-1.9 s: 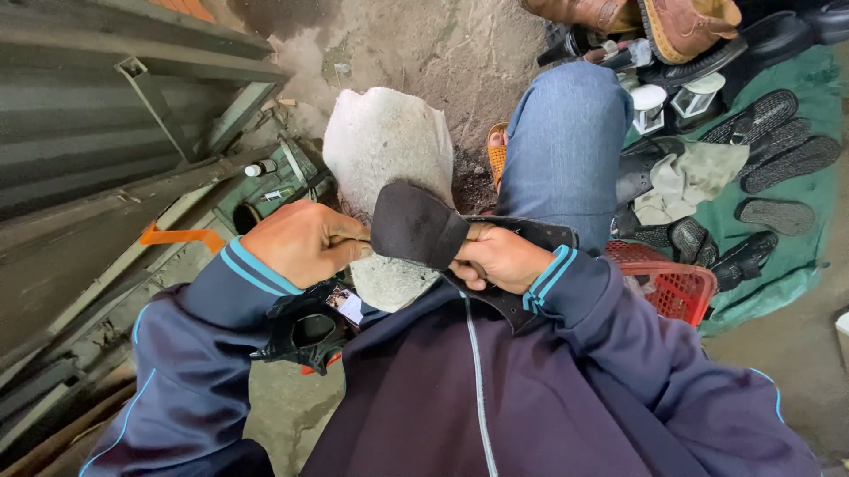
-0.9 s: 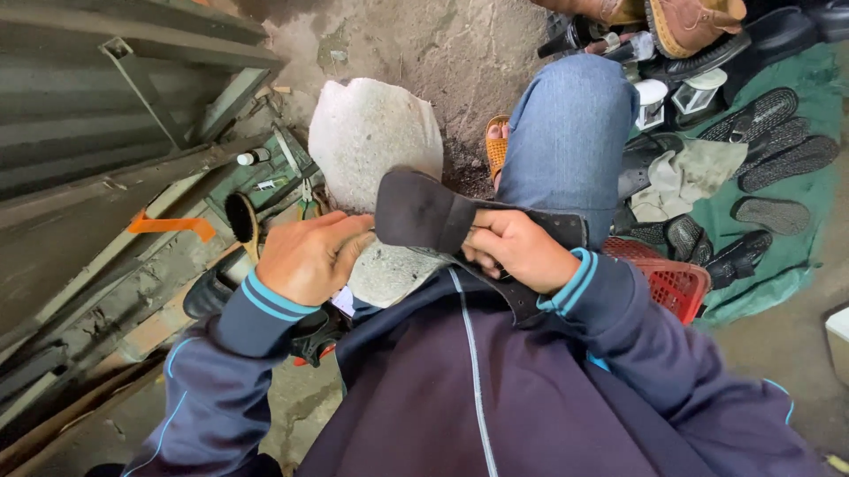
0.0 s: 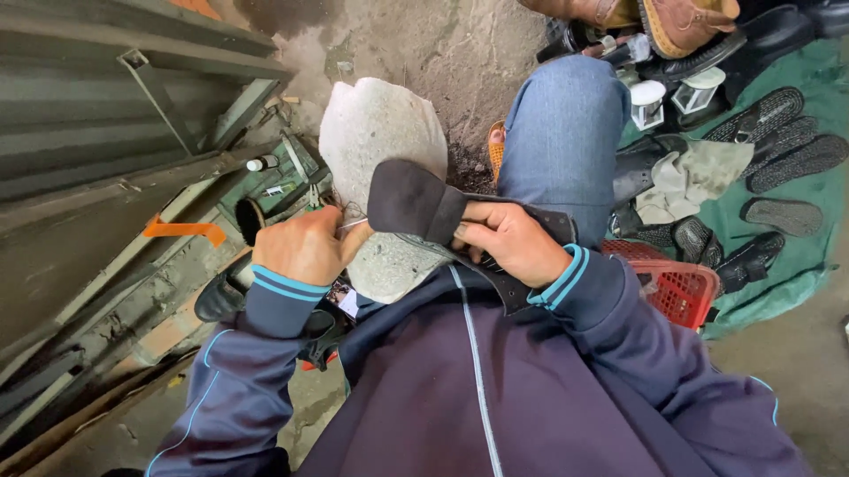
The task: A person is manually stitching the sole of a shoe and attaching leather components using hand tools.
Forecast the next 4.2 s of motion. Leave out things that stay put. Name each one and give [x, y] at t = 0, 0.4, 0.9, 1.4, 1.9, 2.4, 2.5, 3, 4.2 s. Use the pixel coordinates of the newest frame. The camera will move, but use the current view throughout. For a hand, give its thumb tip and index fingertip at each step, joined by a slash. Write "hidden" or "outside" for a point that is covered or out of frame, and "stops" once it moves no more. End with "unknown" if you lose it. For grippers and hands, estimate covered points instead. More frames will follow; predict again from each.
black leather boot: [458, 228] [461, 233] [446, 231] [431, 231] [451, 225] [441, 232] [446, 229] [457, 229] [466, 224]
stitching awl: [342, 227] [294, 233] [297, 249] [287, 251] [312, 269] [300, 265] [305, 262] hidden [361, 203]
dark sewing thread: [349, 212] [347, 216] [349, 219] [343, 217] [320, 227] [323, 229] [332, 228] [330, 250] hidden
left hand: [369, 228]/[327, 241] [335, 233]/[276, 255] [331, 235]/[314, 231] [312, 230]/[321, 225] [341, 261]/[330, 258] [341, 253]/[322, 213] [342, 248]/[343, 237] [270, 317]/[272, 360] [394, 188]/[371, 207]
right hand: [454, 230]/[437, 212] [462, 247]/[460, 217] [423, 201]/[427, 171] [394, 217]/[377, 226] [340, 219]/[343, 219] [332, 230]/[336, 223] [339, 227]/[342, 221] [380, 239]/[361, 195] [498, 329]/[489, 334]

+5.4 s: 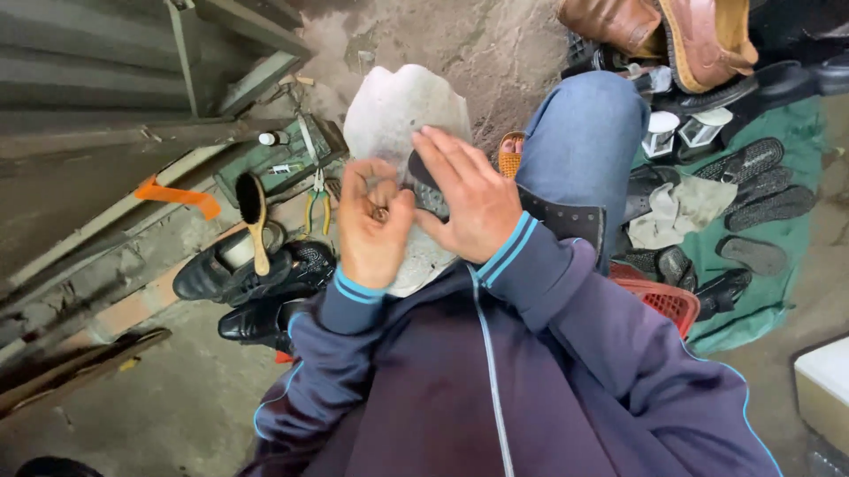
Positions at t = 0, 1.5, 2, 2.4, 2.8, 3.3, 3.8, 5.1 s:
black leather boot: [488, 215] [497, 208] [501, 206] [501, 212] [501, 212] [500, 210] [497, 208] [505, 211]
stitching awl: [379, 209] hidden hidden hidden hidden [415, 185] [378, 226] [418, 196]
dark sewing thread: hidden hidden hidden [383, 213] [397, 202] hidden hidden hidden
left hand: [404, 194]/[391, 176] [415, 192]/[423, 175] [402, 226]/[402, 235] [236, 267]/[246, 301] [314, 231]/[307, 221] [446, 178]/[425, 145] [405, 204]/[410, 206] [447, 184]/[427, 167]
right hand: [413, 214]/[413, 138] [437, 208]/[439, 122] [434, 209]/[452, 121] [550, 227]/[543, 205] [523, 236]/[526, 233] [580, 244]/[581, 276] [515, 228]/[503, 210] [536, 252]/[514, 243]

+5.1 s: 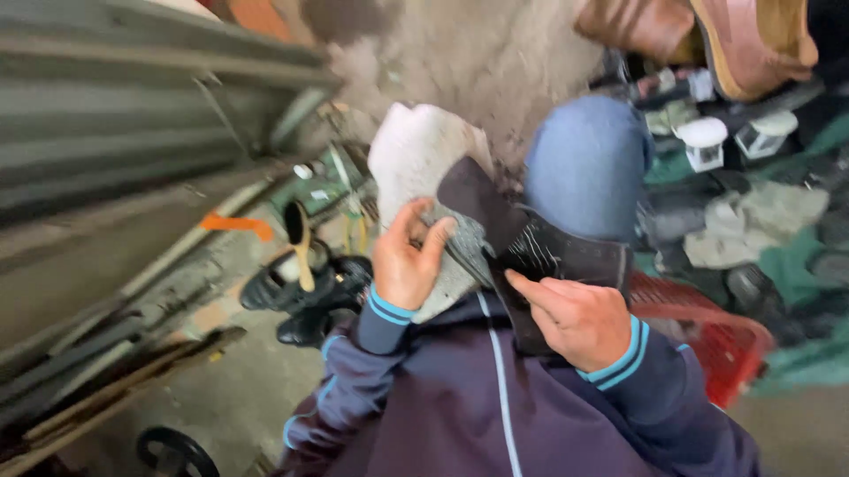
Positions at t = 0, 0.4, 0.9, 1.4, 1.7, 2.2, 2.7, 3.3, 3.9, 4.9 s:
black leather boot: [511, 245] [506, 240] [501, 254] [502, 241] [508, 238] [514, 217] [512, 228] [507, 232] stops
stitching awl: [419, 235] [414, 235] [418, 233] [367, 224] [362, 219] [431, 212] [441, 196] [459, 189] hidden hidden
left hand: [447, 223]/[429, 207] [440, 230]/[428, 215] [450, 228]/[435, 221] [385, 222]/[383, 197] [368, 229]/[361, 195] [415, 236]/[432, 207] [414, 224]/[438, 194] [420, 218]/[455, 188] [421, 206]/[468, 183] [441, 197]/[465, 187]
right hand: [536, 291]/[514, 281] [475, 268]/[473, 251] [496, 245]/[479, 240] [493, 223]/[479, 212] [489, 223]/[495, 218] [496, 205]/[479, 170] [524, 192]/[491, 183] [525, 207]/[499, 194] [521, 206]/[496, 190] [514, 201]/[485, 181]

